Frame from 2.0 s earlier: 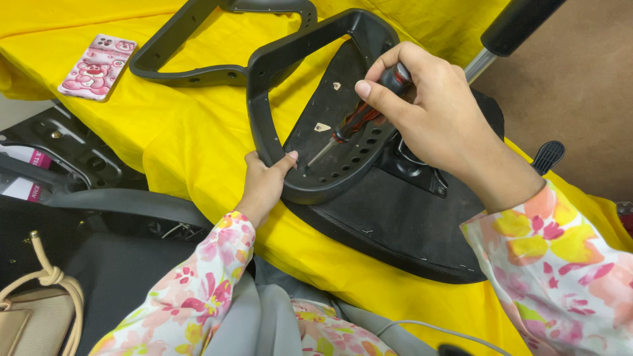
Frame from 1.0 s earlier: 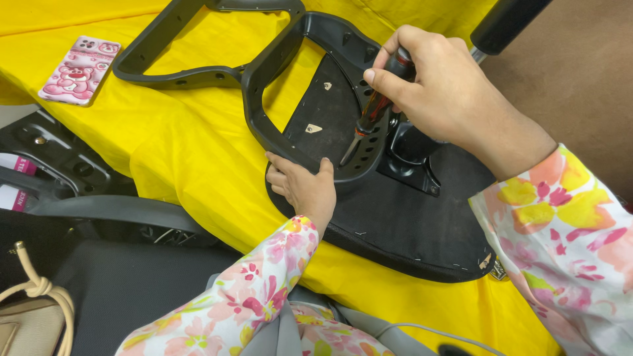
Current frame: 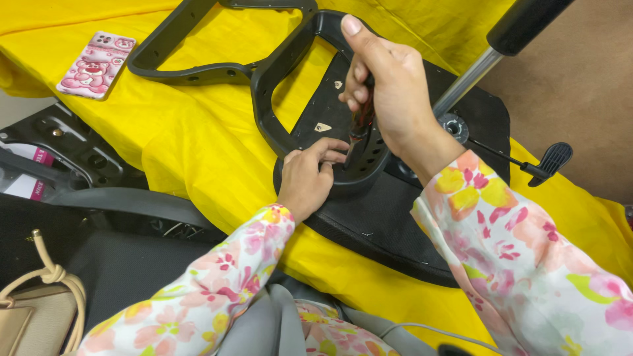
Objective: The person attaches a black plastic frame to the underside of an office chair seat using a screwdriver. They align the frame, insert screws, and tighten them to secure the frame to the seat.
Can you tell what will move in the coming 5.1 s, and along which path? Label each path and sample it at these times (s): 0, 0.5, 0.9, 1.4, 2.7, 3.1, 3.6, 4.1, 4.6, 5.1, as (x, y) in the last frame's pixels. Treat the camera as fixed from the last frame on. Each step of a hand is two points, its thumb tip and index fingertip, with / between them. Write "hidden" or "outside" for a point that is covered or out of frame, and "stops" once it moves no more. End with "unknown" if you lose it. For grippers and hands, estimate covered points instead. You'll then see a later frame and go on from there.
screwdriver with red and black handle: (362, 114) (355, 103) (361, 105) (379, 104) (370, 116) (374, 122) (378, 125) (375, 131) stops
left hand: (326, 164)/(342, 148) (347, 162)/(353, 154) (351, 165)/(346, 159) (359, 171)/(342, 164) (364, 198)/(345, 173) stops
right hand: (357, 27)/(366, 77) (346, 38)/(330, 51) (358, 31)/(338, 34) (385, 22)/(365, 29) (353, 68)/(379, 89) (369, 144)/(365, 121) (381, 135)/(375, 120) (369, 128)/(373, 116) (375, 122)/(385, 107) (373, 119)/(382, 103)

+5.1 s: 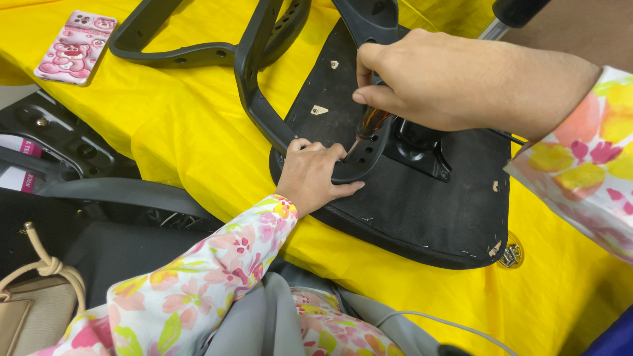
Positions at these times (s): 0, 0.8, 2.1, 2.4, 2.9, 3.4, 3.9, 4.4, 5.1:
screwdriver with red and black handle: (374, 116) (370, 116) (372, 116) (379, 115) (380, 115) (376, 124) (371, 128) (370, 131) (374, 115)
right hand: (371, 103)/(380, 85) (363, 142)/(342, 113) (348, 144)/(368, 106) (373, 138)/(365, 122) (370, 132)/(367, 107) (369, 118)/(380, 101) (372, 121)/(387, 100) (359, 120)/(380, 103) (369, 141)/(355, 111)

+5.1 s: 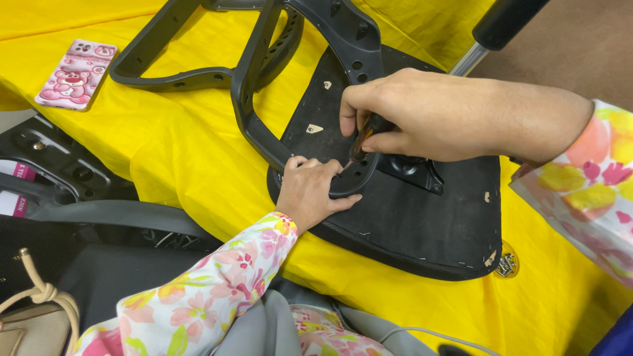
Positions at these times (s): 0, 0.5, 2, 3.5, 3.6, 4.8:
screwdriver with red and black handle: (368, 132) (367, 137) (367, 130) (362, 136) (363, 145) (366, 143)
right hand: (364, 156)/(350, 128) (353, 149)/(357, 128) (347, 157)/(360, 118) (362, 155)/(353, 130) (363, 160)/(344, 140) (366, 159)/(341, 132)

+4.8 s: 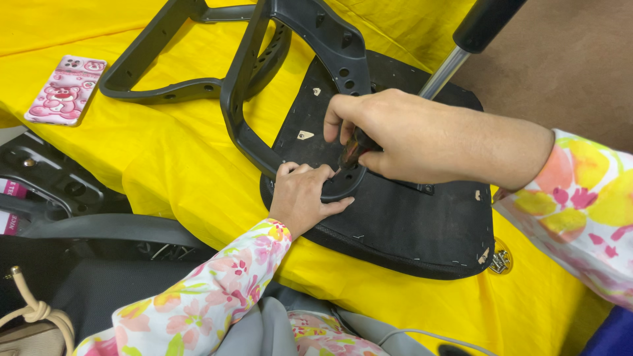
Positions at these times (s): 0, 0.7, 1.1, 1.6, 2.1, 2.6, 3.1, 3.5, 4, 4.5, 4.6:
screwdriver with red and black handle: (356, 145) (356, 140) (358, 142) (358, 142) (354, 143) (343, 145) (331, 148) (372, 146) (387, 144) (430, 153) (434, 150)
black plastic armrest frame: (296, 97) (295, 93) (295, 93) (294, 95) (295, 96) (296, 101) (298, 105) (289, 103) (293, 128) (266, 131) (261, 131)
left hand: (350, 199)/(330, 179) (350, 201)/(331, 180) (349, 201)/(329, 181) (349, 201)/(328, 182) (346, 202)/(326, 182) (344, 203)/(327, 183) (334, 197)/(327, 182) (342, 216)/(333, 206) (401, 225)/(412, 204) (398, 201)/(371, 196) (397, 198)/(366, 192)
right hand: (357, 160)/(332, 135) (341, 170)/(345, 129) (363, 161)/(339, 132) (361, 167)/(343, 132) (344, 153)/(351, 134) (323, 168)/(333, 138) (319, 168)/(326, 132) (349, 152)/(365, 132) (363, 155)/(381, 131) (421, 141)/(438, 126) (423, 138)/(441, 123)

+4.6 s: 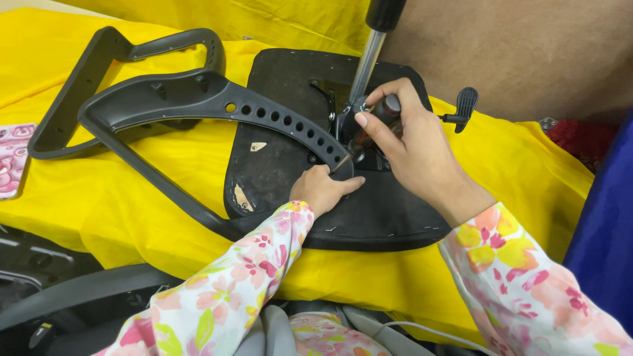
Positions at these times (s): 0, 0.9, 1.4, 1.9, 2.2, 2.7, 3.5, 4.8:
screwdriver with red and black handle: (374, 127) (357, 122) (344, 117) (340, 114) (344, 114) (334, 108) (340, 120) (345, 116)
right hand: (361, 118)/(373, 101) (338, 120)/(355, 102) (328, 122)/(337, 103) (318, 122)/(322, 93) (331, 113)/(331, 77) (313, 114)/(329, 81) (312, 118)/(327, 92) (332, 121)/(339, 79)

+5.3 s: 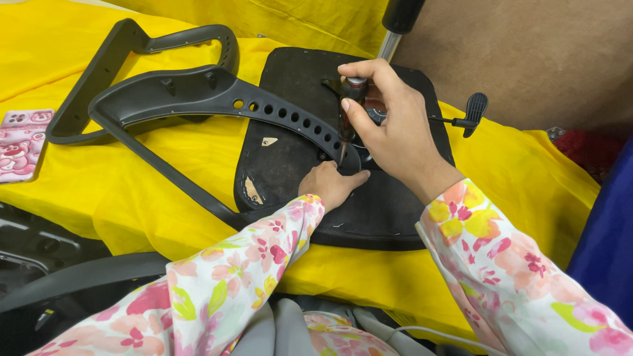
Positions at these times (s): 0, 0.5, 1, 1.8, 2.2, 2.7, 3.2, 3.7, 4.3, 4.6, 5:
screwdriver with red and black handle: (349, 112) (349, 114) (336, 108) (343, 103) (348, 108) (348, 106) (355, 109) (351, 107) stops
left hand: (366, 176)/(342, 185) (369, 173)/(340, 179) (350, 158)/(347, 153) (348, 157)/(336, 161) (349, 158)/(336, 163) (350, 159)/(336, 163) stops
right hand: (345, 104)/(345, 74) (336, 94)/(338, 77) (317, 101)/(311, 82) (331, 88)/(340, 66) (333, 84)/(345, 69) (337, 90)/(347, 70) (358, 81)/(357, 60) (346, 84)/(349, 60) (335, 92)/(347, 69) (340, 88)/(341, 68) (329, 98)/(342, 77)

